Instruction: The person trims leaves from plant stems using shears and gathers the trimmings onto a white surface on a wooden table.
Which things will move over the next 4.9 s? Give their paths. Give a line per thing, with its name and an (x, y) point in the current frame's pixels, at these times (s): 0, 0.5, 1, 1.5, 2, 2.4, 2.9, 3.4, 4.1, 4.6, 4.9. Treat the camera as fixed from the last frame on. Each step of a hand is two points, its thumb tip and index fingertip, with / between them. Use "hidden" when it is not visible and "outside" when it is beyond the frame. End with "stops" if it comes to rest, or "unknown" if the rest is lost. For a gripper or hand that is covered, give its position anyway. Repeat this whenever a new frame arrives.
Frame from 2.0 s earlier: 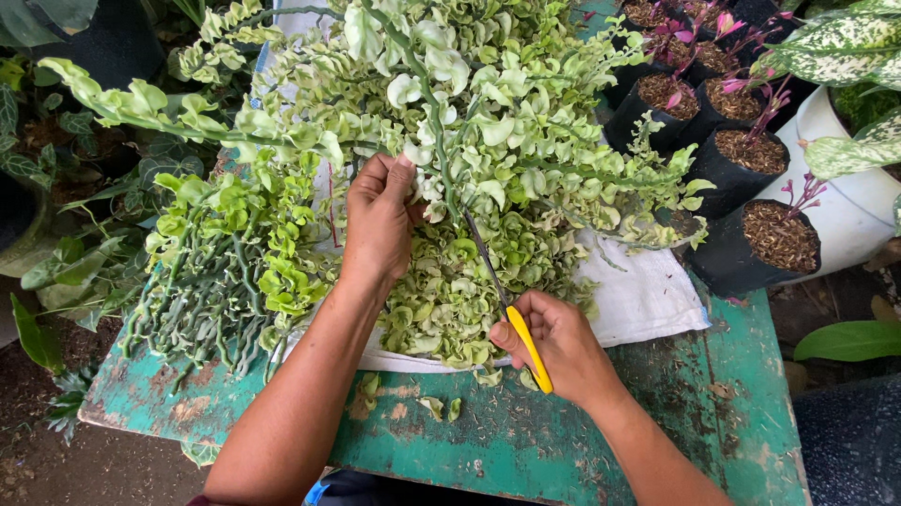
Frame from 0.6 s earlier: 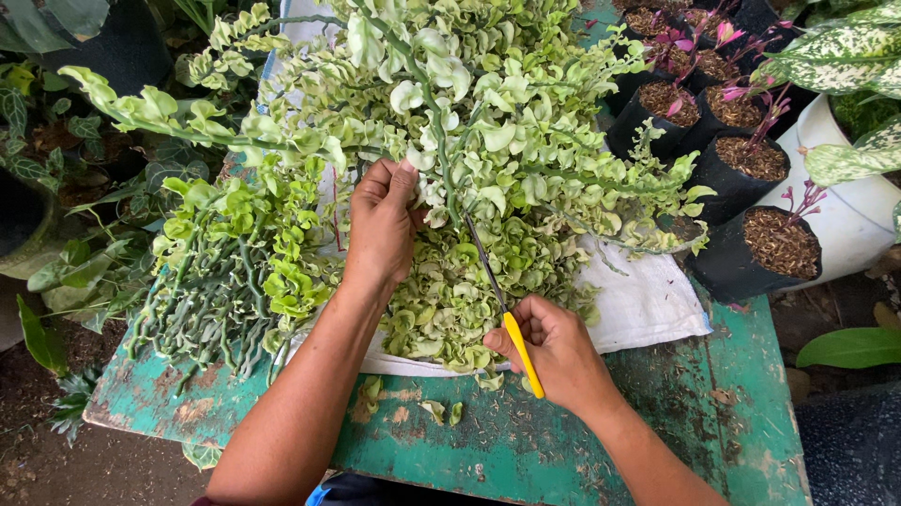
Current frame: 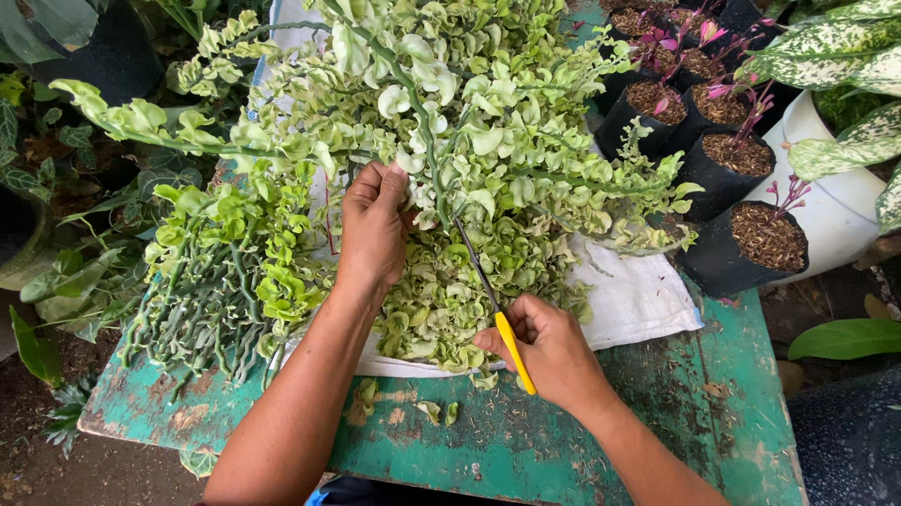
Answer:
yellow-handled shears: (497, 311) (497, 307) (512, 305) (495, 310) (494, 321) (498, 335) (499, 320) (528, 312) (511, 312) (509, 306) (514, 302)
bunch of leafy zigzag stems: (415, 103) (414, 103) (409, 83) (468, 41) (483, 65) stops
single zigzag stem with curly leaves: (574, 180) (574, 180) (574, 180) (574, 180) (574, 180) (593, 208) (572, 85) (442, 75) (460, 96) stops
left hand: (396, 163)/(402, 188) (398, 162)/(404, 187) (378, 140)/(391, 162) (443, 87)/(430, 80) (509, 215)/(509, 217) (511, 245)/(514, 227) (480, 185)/(485, 187) (407, 185)/(403, 181) (422, 199)/(435, 195) stops
right hand: (474, 340)/(499, 338) (476, 339)/(504, 339) (493, 337)/(528, 334) (477, 349)/(523, 336) (488, 351)/(528, 337) (498, 345)/(521, 335) (496, 342)/(533, 338) (515, 352)/(542, 326) (493, 358)/(532, 331) (493, 345)/(527, 329) (495, 335)/(529, 328)

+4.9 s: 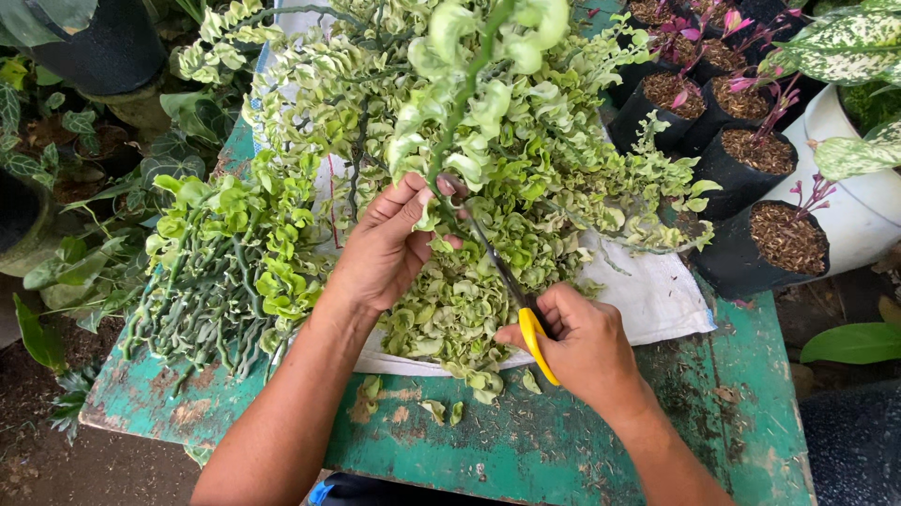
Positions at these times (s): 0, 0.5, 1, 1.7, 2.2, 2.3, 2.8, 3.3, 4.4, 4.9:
yellow-handled shears: (521, 301) (519, 316) (518, 310) (516, 323) (499, 326) (501, 326) (500, 324) (515, 314) (552, 287) (552, 287)
single zigzag stem with curly leaves: (469, 87) (407, 78) (418, 82) (405, 80) (413, 82) (413, 83) (426, 85) (461, 83) (446, 88) (442, 87)
left hand: (429, 189)/(437, 193) (403, 182)/(416, 181) (409, 185)/(420, 185) (405, 185)/(417, 182) (414, 188)/(428, 184) (414, 188)/(428, 185) (418, 190)/(430, 188) (412, 180)/(427, 176) (405, 195)/(431, 207) (382, 181)/(410, 192)
right hand: (500, 334)/(536, 327) (506, 365)/(543, 335) (502, 354)/(545, 335) (504, 371)/(523, 350) (488, 366)/(509, 359) (490, 360)/(513, 359) (486, 360)/(507, 358) (504, 358)/(525, 348) (532, 321)/(551, 312) (531, 321)/(551, 312)

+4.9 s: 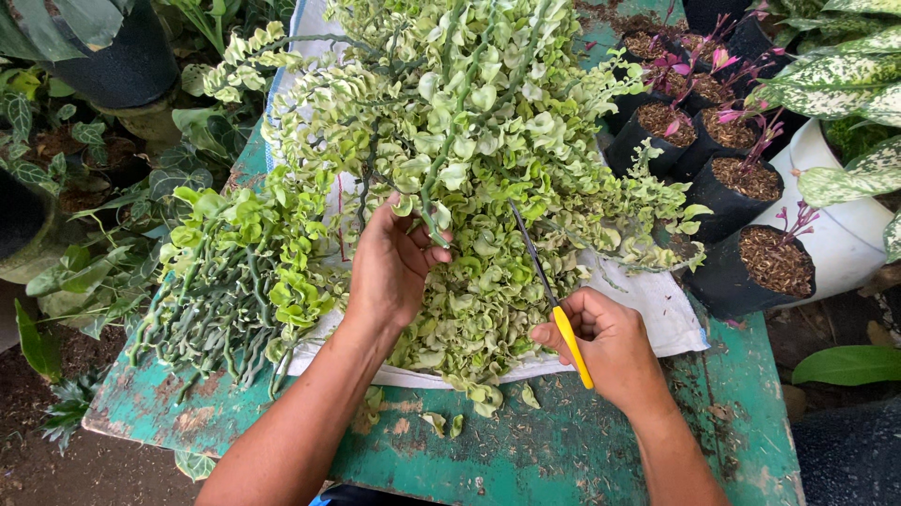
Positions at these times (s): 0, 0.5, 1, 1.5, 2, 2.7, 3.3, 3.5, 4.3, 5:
yellow-handled shears: (553, 302) (549, 302) (548, 301) (559, 298) (549, 322) (534, 313) (542, 301) (545, 300) (539, 318) (529, 317)
single zigzag stem with curly leaves: (458, 112) (461, 113) (460, 117) (459, 114) (459, 119) (465, 127) (468, 127) (467, 127) (461, 106) (516, 115)
left hand: (395, 197)/(421, 208) (432, 218)/(436, 207) (450, 223)/(465, 235) (452, 224)/(476, 227) (466, 234)/(476, 233) (480, 246)/(482, 247) (483, 240)/(484, 241) (483, 238)/(484, 242) (440, 215)/(457, 221) (462, 233)/(481, 248)
right hand: (534, 335)/(552, 326) (531, 340)/(551, 332) (529, 335)/(548, 328) (536, 328)/(554, 320) (530, 361)/(541, 338) (510, 349)/(554, 323) (523, 322)/(563, 307) (526, 319)/(569, 306) (518, 354)/(533, 335) (516, 354)/(536, 338)

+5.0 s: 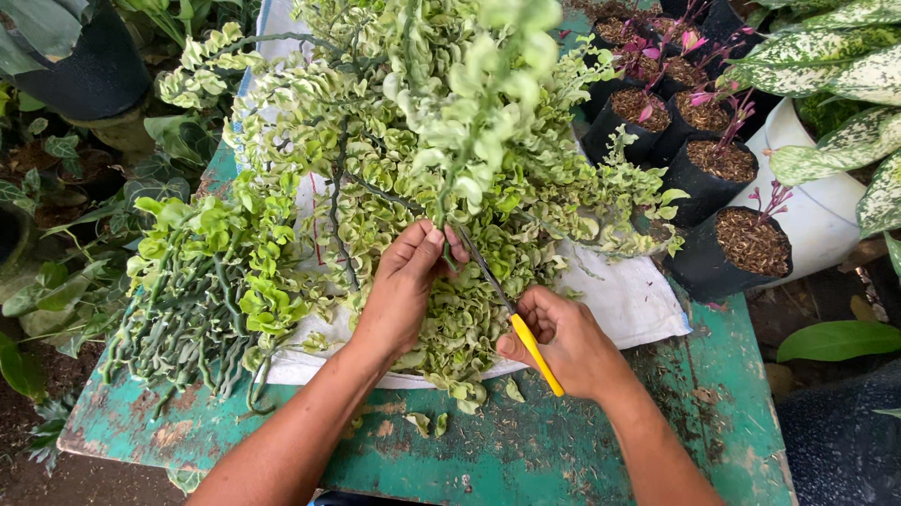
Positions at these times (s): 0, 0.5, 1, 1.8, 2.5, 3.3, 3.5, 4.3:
yellow-handled shears: (510, 309) (511, 310) (511, 303) (530, 292) (527, 303) (516, 298) (516, 297) (528, 298)
single zigzag stem with curly leaves: (481, 105) (513, 117) (528, 115) (536, 139) (529, 125) (590, 121) (593, 122) (634, 155)
left hand: (435, 229)/(455, 243) (443, 235)/(462, 242) (440, 234)/(457, 240) (447, 233)/(449, 229) (415, 222)/(429, 221) (451, 237)/(462, 235) stops
right hand: (498, 348)/(518, 331) (493, 343)/(510, 327) (490, 343)/(512, 333) (509, 317)/(559, 291) (507, 338)/(525, 320) (519, 317)/(511, 341) (505, 318)/(516, 339) (574, 321)/(507, 346)

